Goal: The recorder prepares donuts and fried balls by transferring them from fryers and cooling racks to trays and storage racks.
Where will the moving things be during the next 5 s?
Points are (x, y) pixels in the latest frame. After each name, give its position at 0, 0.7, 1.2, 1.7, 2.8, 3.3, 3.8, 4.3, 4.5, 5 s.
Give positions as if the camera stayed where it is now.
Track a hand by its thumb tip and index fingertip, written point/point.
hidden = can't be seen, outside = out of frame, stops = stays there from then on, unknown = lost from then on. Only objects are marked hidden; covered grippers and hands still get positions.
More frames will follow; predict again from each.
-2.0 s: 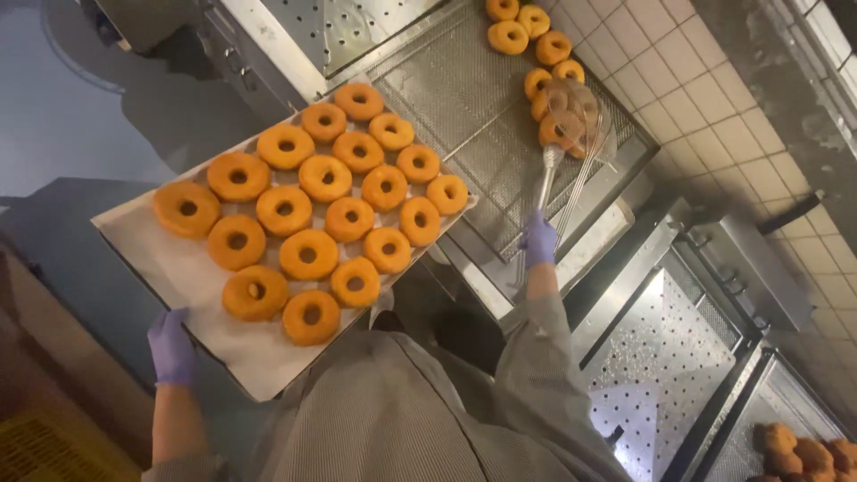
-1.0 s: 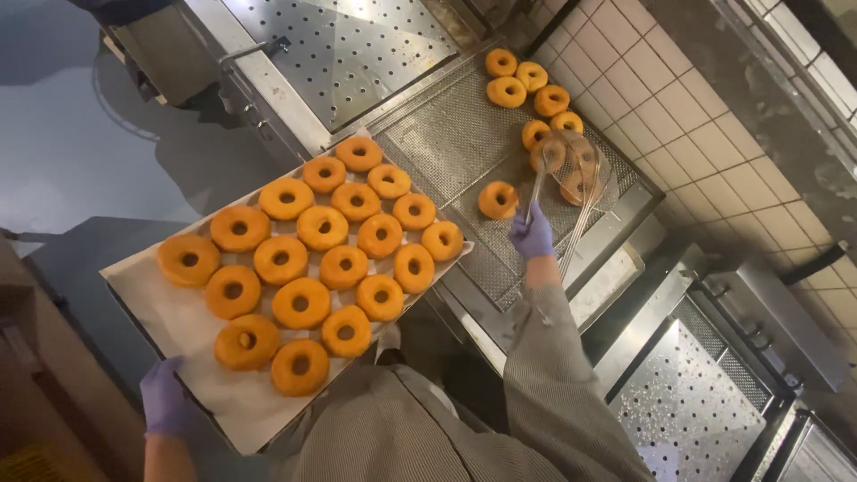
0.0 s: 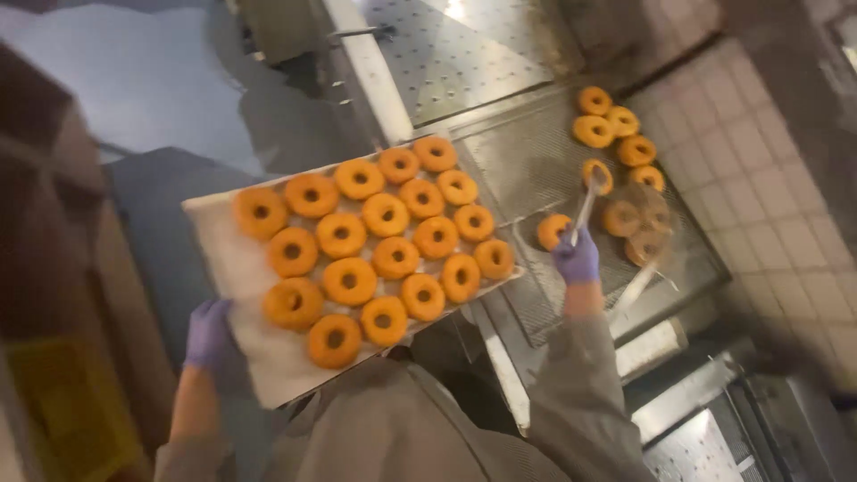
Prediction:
paper-lined tray of donuts: (355, 261) (364, 246) (337, 234) (342, 228) (359, 200) (248, 112) (72, 30) outside outside outside
metal tongs: (585, 212) (297, 275) (373, 245) (304, 263) (543, 296) hidden hidden hidden hidden hidden
ring donut: (596, 177) (229, 242) (223, 235) (223, 235) (256, 198) (112, 155) outside outside outside outside
left hand: (228, 304)/(236, 301) (245, 283)/(254, 269) (220, 286)/(230, 271) (223, 280)/(231, 268) (247, 242)/(250, 229) (120, 217)/(125, 189) outside outside outside outside
right hand: (583, 224)/(568, 229) (333, 298)/(335, 307) (389, 299)/(401, 288) (328, 305)/(343, 282) (465, 259)/(449, 260) (394, 177)/(376, 165) (280, 51)/(258, 51) (141, 29)/(111, 30) (101, 38)/(64, 32) outside

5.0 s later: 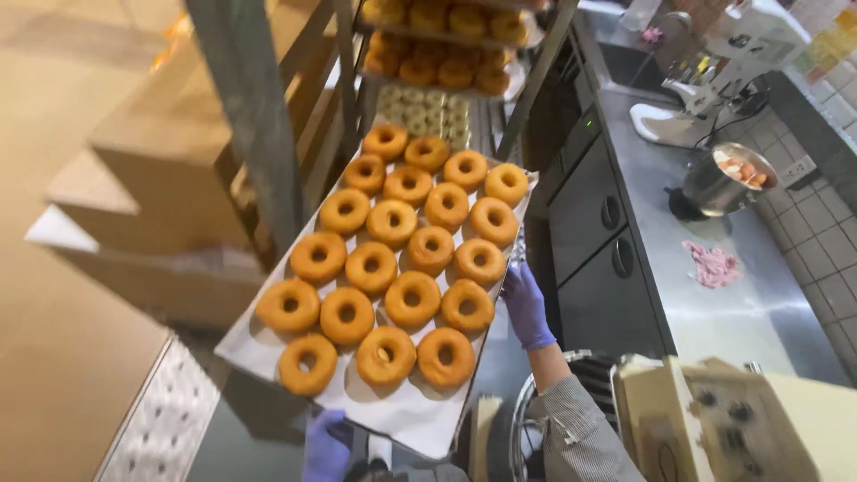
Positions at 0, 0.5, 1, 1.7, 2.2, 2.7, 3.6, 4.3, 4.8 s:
paper-lined tray of donuts: (388, 274) (414, 241) (355, 178) hidden hidden hidden hidden hidden hidden
ring donut: (307, 364) (364, 325) (310, 216) hidden hidden hidden hidden hidden hidden
pink cloth: (712, 264) (712, 264) (712, 264) (712, 264) (555, 269) (539, 275) (550, 285) hidden hidden
left hand: (336, 410)/(327, 396) (413, 343)/(391, 325) (357, 231)/(357, 231) (438, 193)/(444, 195) (463, 209)/(467, 217) (535, 250)/(553, 267) (543, 305)/(563, 292) (414, 364)/(420, 369) (396, 446)/(408, 463)
right hand: (525, 265)/(500, 259) (522, 190)/(502, 190) (503, 187)/(477, 192) (560, 207)/(564, 209) (552, 246)/(561, 248) (564, 244)/(557, 244) (499, 321)/(514, 318) (362, 392)/(401, 418) outside

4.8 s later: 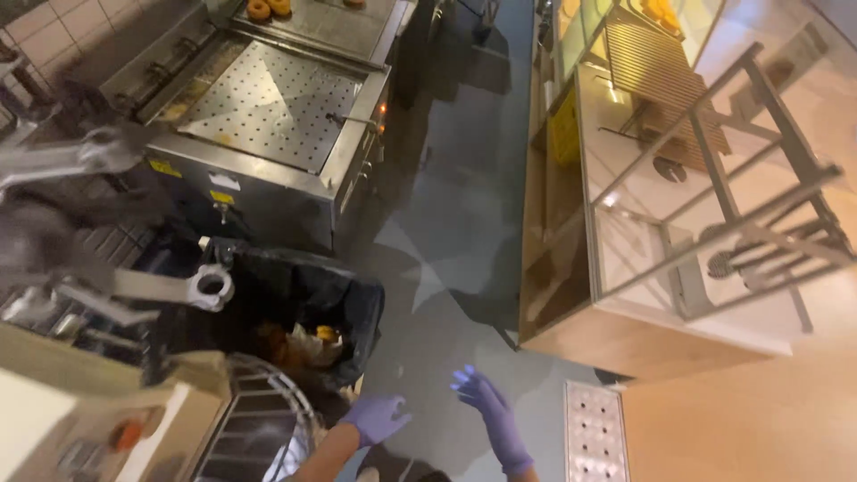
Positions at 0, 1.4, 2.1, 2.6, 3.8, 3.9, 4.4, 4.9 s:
metal tongs: hidden (355, 29) (355, 29) (372, 43) outside outside outside outside
wire skimmer: hidden (293, 16) (293, 16) (293, 16) (303, 62) (308, 32) outside outside
left hand: (407, 419)/(395, 406) (435, 131)/(429, 133) (370, 68)/(374, 71) (387, 67)/(387, 70) (312, 70)/(314, 78) (319, 41)/(318, 46) outside (357, 23)/(355, 30)
right hand: (482, 382)/(465, 366) (501, 161)/(492, 164) (414, 28)/(405, 29) (399, 34)/(390, 38) (462, 11)/(464, 14) (463, 12)/(465, 15) outside outside/(438, 3)

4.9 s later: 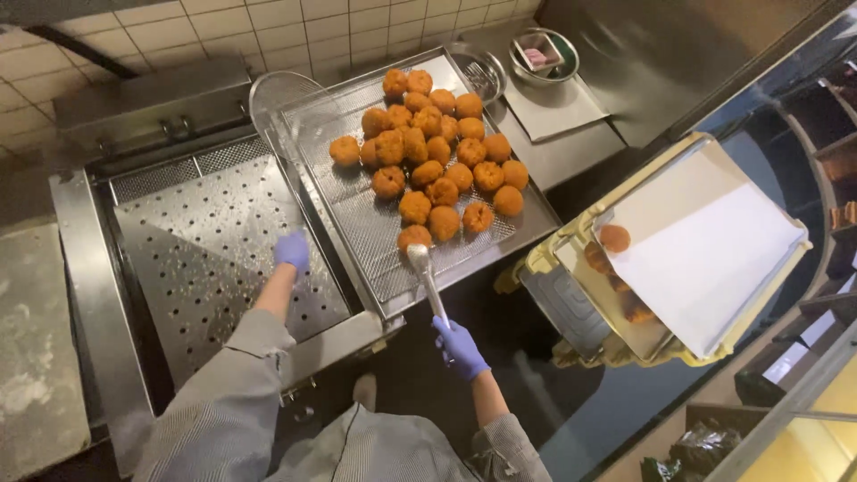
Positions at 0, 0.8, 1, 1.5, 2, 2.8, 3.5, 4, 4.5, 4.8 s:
metal tongs: (431, 288) (418, 227) (399, 194) (449, 219) (472, 258) (416, 249) (440, 262) (468, 282) (730, 277) (752, 269)
wire skimmer: (285, 145) (360, 234) (358, 239) (353, 250) (357, 255) (354, 264) (338, 261) (363, 222) (615, 195) (682, 204)
fried ball: (415, 241) (415, 241) (415, 241) (415, 241) (415, 241) (387, 217) (359, 226) (402, 186) (654, 183) (700, 216)
fried ball: (415, 208) (415, 208) (415, 208) (415, 208) (415, 208) (415, 208) (419, 239) (443, 242) (724, 251) (742, 248)
batch of fried balls: (375, 153) (374, 184) (368, 179) (369, 183) (373, 189) (359, 199) (344, 195) (402, 147) (670, 152) (713, 190)
left hand: (302, 236)/(299, 238) (371, 320)/(375, 332) (380, 326)/(383, 335) (357, 340)/(362, 354) (358, 342)/(364, 351) (361, 353)/(366, 363) (337, 355)/(340, 367) (337, 335)/(333, 348) (539, 259)/(535, 269) (609, 253)/(603, 259)
right hand: (435, 317)/(432, 326) (428, 261)/(429, 270) (410, 228)/(414, 241) (458, 252)/(470, 243) (481, 292)/(501, 277) (429, 282)/(433, 277) (450, 297)/(460, 290) (475, 316)/(459, 320) (674, 317)/(658, 312) (712, 294)/(694, 297)

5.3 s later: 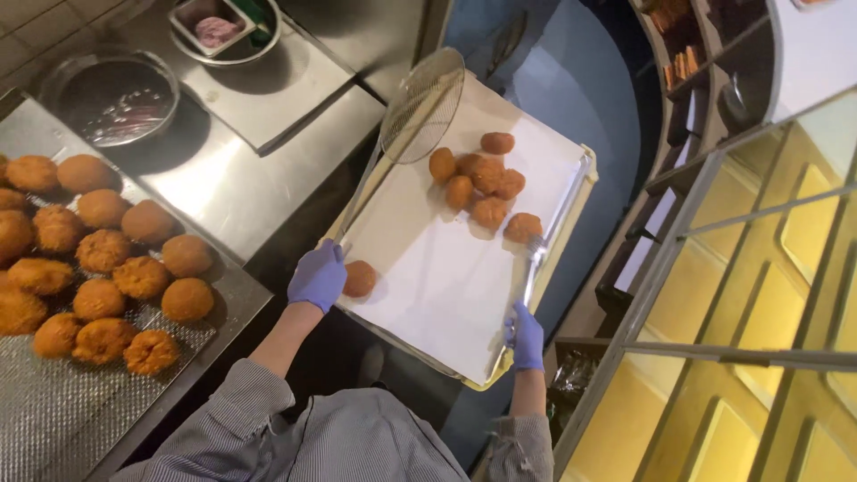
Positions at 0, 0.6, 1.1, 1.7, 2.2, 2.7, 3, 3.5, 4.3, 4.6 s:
metal tongs: (530, 278) (283, 317) (174, 357) (54, 316) (101, 327) (248, 286) (246, 284) (321, 294) (493, 302) (486, 294)
wire skimmer: (383, 158) outside outside (48, 361) (36, 389) (23, 409) (6, 415) (123, 327) (318, 222) (254, 208)
batch of fried balls: hidden hidden (82, 260) outside outside outside outside (129, 241) (434, 231) (434, 231)
fried ball: hidden (167, 239) (167, 239) (167, 239) (167, 239) (219, 260) (215, 259) (294, 244) (514, 272) (514, 272)
left hand: (337, 249)/(331, 254) outside/(23, 403) outside (89, 465)/(97, 476) outside outside outside (89, 476)/outside (253, 321)/(248, 326) (199, 332)/(205, 337)
right hand: (519, 302)/(508, 308) (312, 353)/(328, 346) (197, 387)/(203, 393) (92, 352)/(116, 359) (145, 359)/(161, 360) (260, 322)/(293, 304) (259, 320)/(290, 297) (333, 336)/(318, 341) (485, 343)/(483, 356) (472, 342)/(479, 341)

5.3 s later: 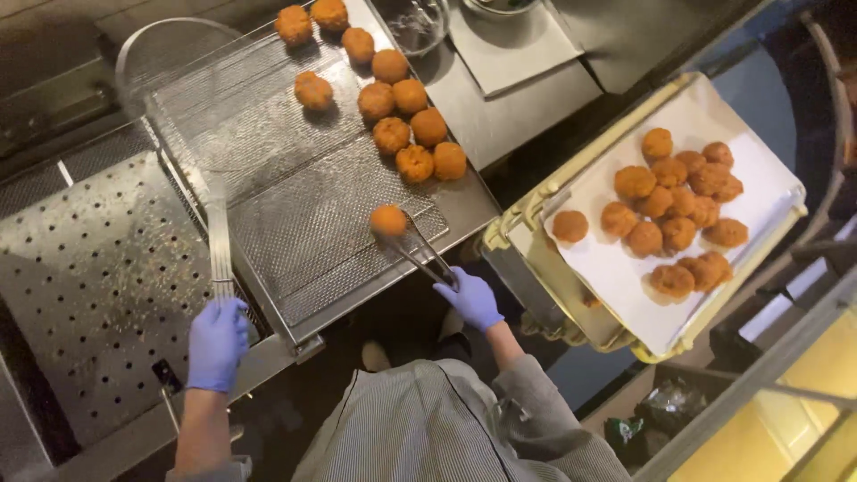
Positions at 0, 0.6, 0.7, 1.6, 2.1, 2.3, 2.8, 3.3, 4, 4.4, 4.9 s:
metal tongs: (420, 252) (637, 306) (646, 309) (437, 197) (333, 147) (366, 180) (394, 230) (378, 183) (398, 173) (325, 252) (239, 333)
wire skimmer: (212, 185) (232, 133) (235, 129) (292, 144) (316, 212) (306, 224) (302, 236) (303, 268) (299, 263) (276, 269) (280, 264)
fried ball: (388, 221) (653, 271) (639, 276) (603, 260) (603, 260) (603, 260) (603, 260) (603, 260) (603, 260) (603, 260) hidden
fried ball: (449, 161) (449, 161) (449, 161) (421, 185) (340, 261) (227, 349) (227, 349) (227, 349) (227, 349) (227, 349) (208, 346)
fried ball: (414, 163) (414, 163) (414, 163) (414, 163) (414, 163) (414, 163) (362, 208) (297, 163) (305, 166) (257, 171) (242, 163)
fried ball: hidden hidden hidden (406, 143) (406, 143) (406, 143) (406, 143) (406, 143) (353, 140) (244, 195) (233, 193)
trio of fried balls: hidden hidden hidden (353, 134) (313, 144) (288, 161) (287, 173) (293, 207) (290, 206) (252, 221) (248, 213)
left hand: (236, 300)/(245, 307) (262, 224)/(261, 227) (261, 215)/(262, 221) (298, 236)/(294, 243) (334, 301)/(342, 312) (324, 311)/(332, 321) (315, 325)/(325, 334) (306, 368)/(314, 382) (311, 363)/(319, 378) (307, 354)/(317, 365) (326, 340)/(335, 346)
right hand: (437, 286)/(448, 274) (616, 329)/(628, 342) (620, 329)/(627, 348) (453, 223)/(452, 237) (363, 178)/(367, 188) (387, 212)/(406, 201) (420, 254)/(430, 247) (403, 212)/(412, 211) (425, 202)/(426, 198) (369, 269)/(365, 246) (270, 342)/(291, 316)

